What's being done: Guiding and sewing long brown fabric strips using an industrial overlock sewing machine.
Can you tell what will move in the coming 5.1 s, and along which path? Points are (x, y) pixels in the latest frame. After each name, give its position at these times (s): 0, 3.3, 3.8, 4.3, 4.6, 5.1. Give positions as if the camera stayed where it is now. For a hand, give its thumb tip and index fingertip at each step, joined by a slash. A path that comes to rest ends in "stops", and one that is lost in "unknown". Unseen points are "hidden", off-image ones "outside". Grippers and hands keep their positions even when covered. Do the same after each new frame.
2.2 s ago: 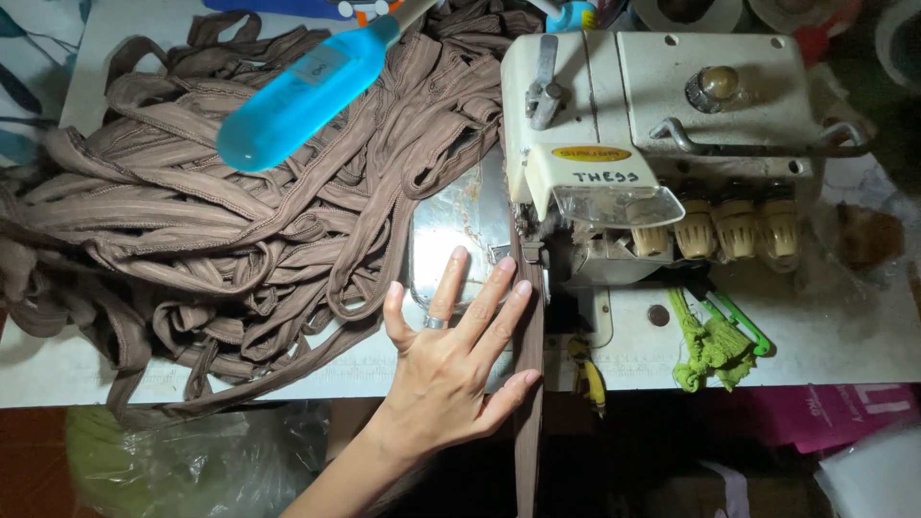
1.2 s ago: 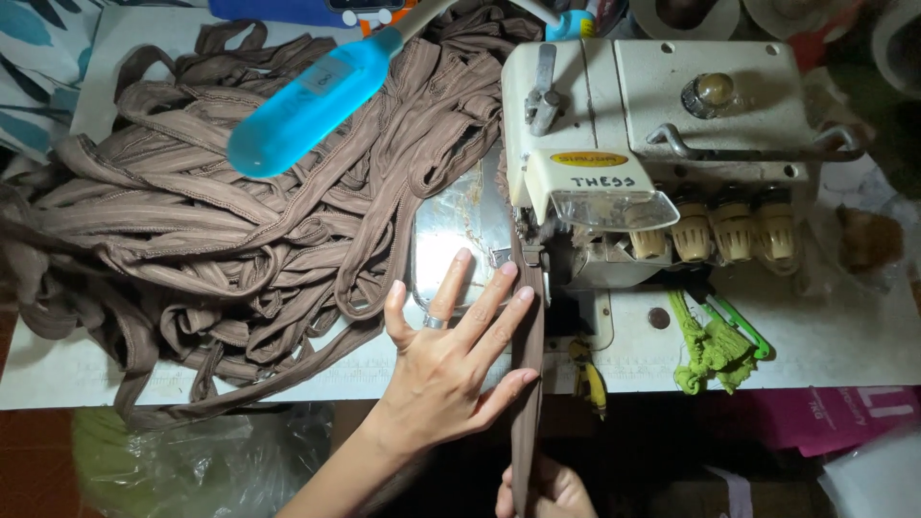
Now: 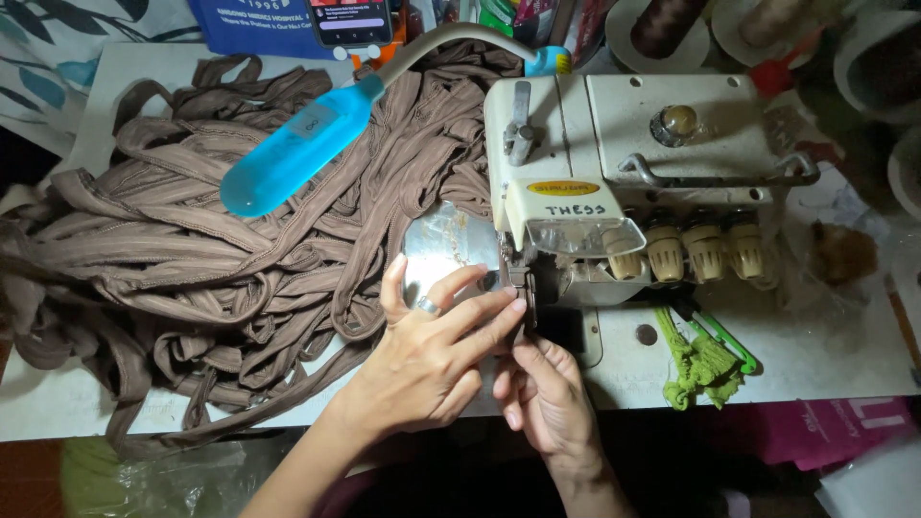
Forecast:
long brown fabric strip: (517, 299) (387, 220) stops
long brown fabric strip: hidden (340, 498) (334, 467) (392, 435) (433, 412) (514, 369)
right hand: (520, 342)/(497, 350) (427, 477)/(435, 475) (475, 472)/(481, 474) (518, 473)/(494, 460) (510, 450)/(518, 462) (545, 464)/(527, 458)

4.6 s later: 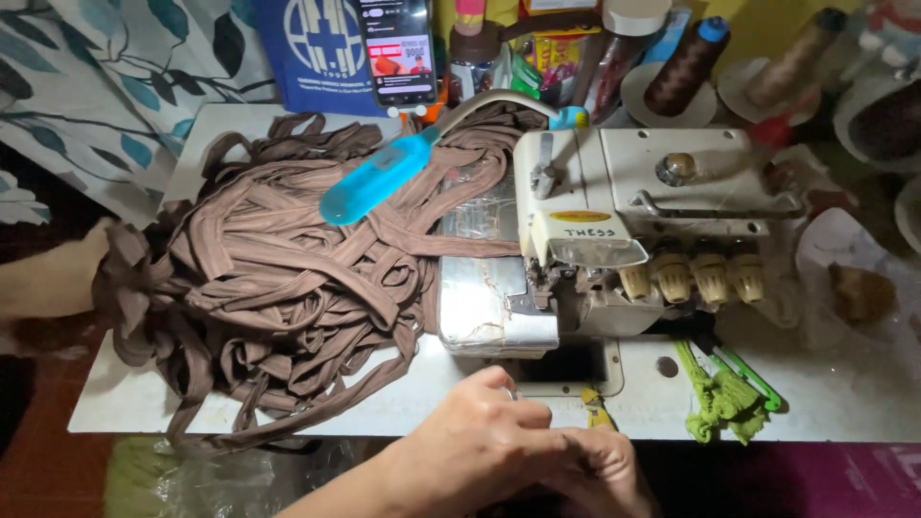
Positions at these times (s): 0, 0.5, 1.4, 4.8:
long brown fabric strip: (456, 430) (533, 388) (578, 411) (534, 395)
left hand: (558, 444)/(552, 451) (495, 281)/(492, 278) (454, 325)/(472, 321) (539, 390)/(523, 323)
right hand: (528, 468)/(535, 480) (562, 487)/(544, 481) (695, 517)/(678, 477) unknown

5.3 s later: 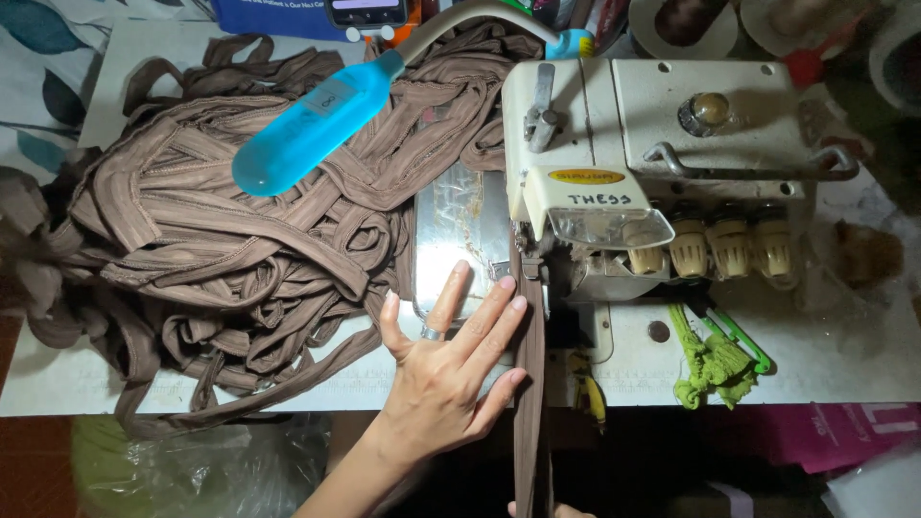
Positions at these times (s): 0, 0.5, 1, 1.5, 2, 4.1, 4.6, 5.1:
long brown fabric strip: (531, 377) (531, 370) (530, 345) (536, 308) (533, 292) hidden hidden (363, 220)
left hand: (523, 369)/(520, 301) (494, 369)/(526, 308) (513, 374)/(536, 321) (493, 369)/(533, 323) (492, 360)/(523, 317) unknown

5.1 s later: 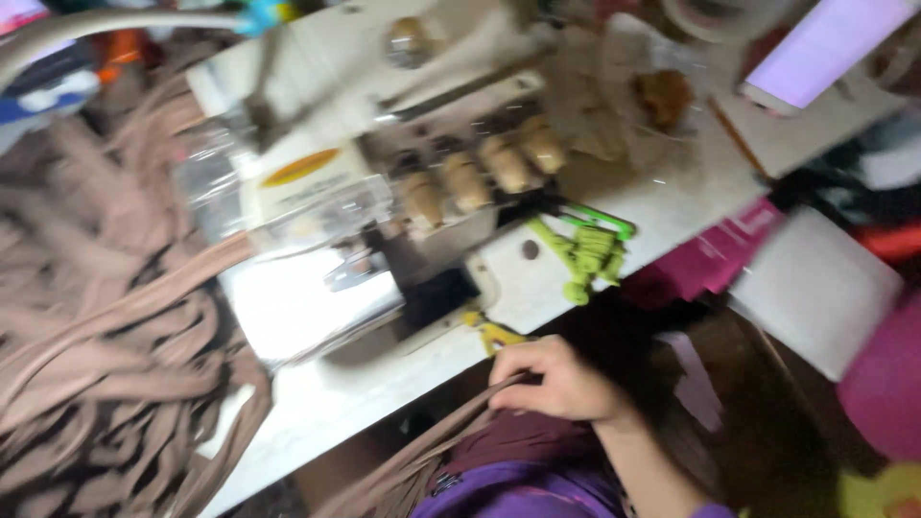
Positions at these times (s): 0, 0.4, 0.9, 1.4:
long brown fabric strip: (417, 453) (329, 482) (281, 462) (353, 377)
right hand: (488, 400)/(500, 396) (452, 457)/(437, 431) (408, 428)/(403, 331) (405, 430)/(390, 426)

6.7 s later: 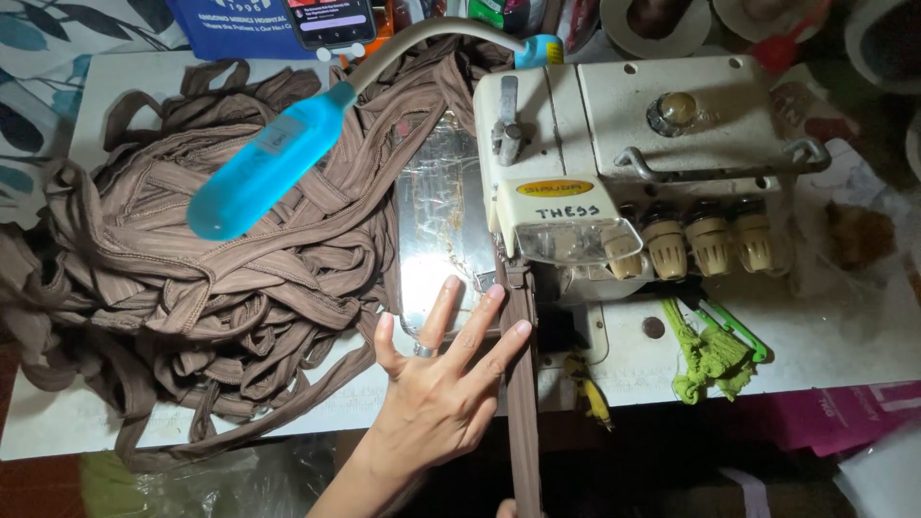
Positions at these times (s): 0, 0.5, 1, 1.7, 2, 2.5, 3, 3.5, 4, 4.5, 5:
long brown fabric strip: (522, 388) (520, 356) (523, 327) (523, 297) (525, 273) (484, 158) (456, 176) (446, 182) (438, 218) (443, 233) (412, 306)
left hand: (481, 385)/(524, 324) (477, 375)/(522, 318) (467, 373)/(507, 307) (467, 363)/(509, 321) (497, 352)/(520, 294) (448, 240)/(474, 203) (387, 237)/(412, 232) (465, 253)/(479, 217) (455, 295)/(441, 249) (408, 266)/(400, 251) (353, 329)/(329, 338)

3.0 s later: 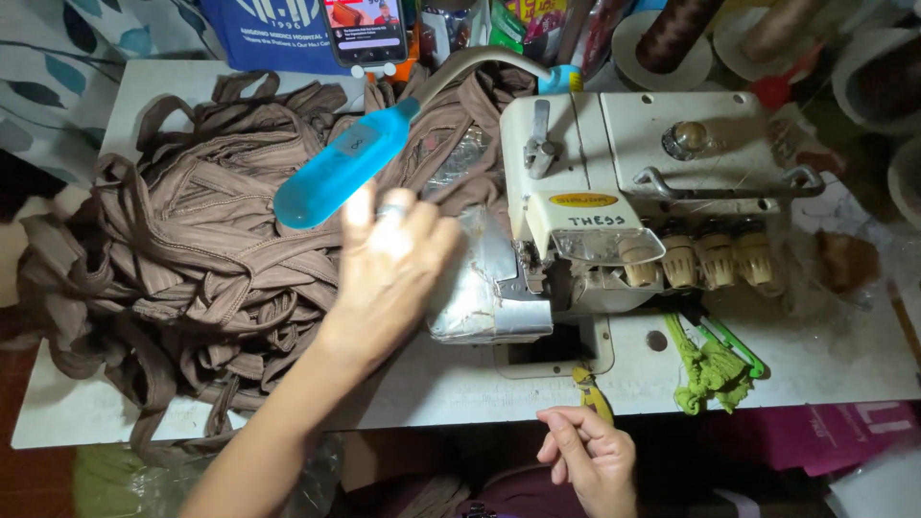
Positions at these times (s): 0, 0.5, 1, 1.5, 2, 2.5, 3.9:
long brown fabric strip: (472, 190) (463, 196) (454, 229) (458, 243) (425, 313) (438, 291) (438, 291)
left hand: (409, 243)/(433, 239) (484, 261)/(499, 227) (473, 300)/(462, 255) (431, 270)/(424, 256) (373, 329)/(349, 338) (378, 487)/(370, 467) outside
right hand: (555, 418)/(538, 419) (542, 420)/(528, 418) (531, 426)/(518, 424) (522, 432)/(508, 431) (503, 436)/(491, 436) (481, 438)/(473, 439) outside

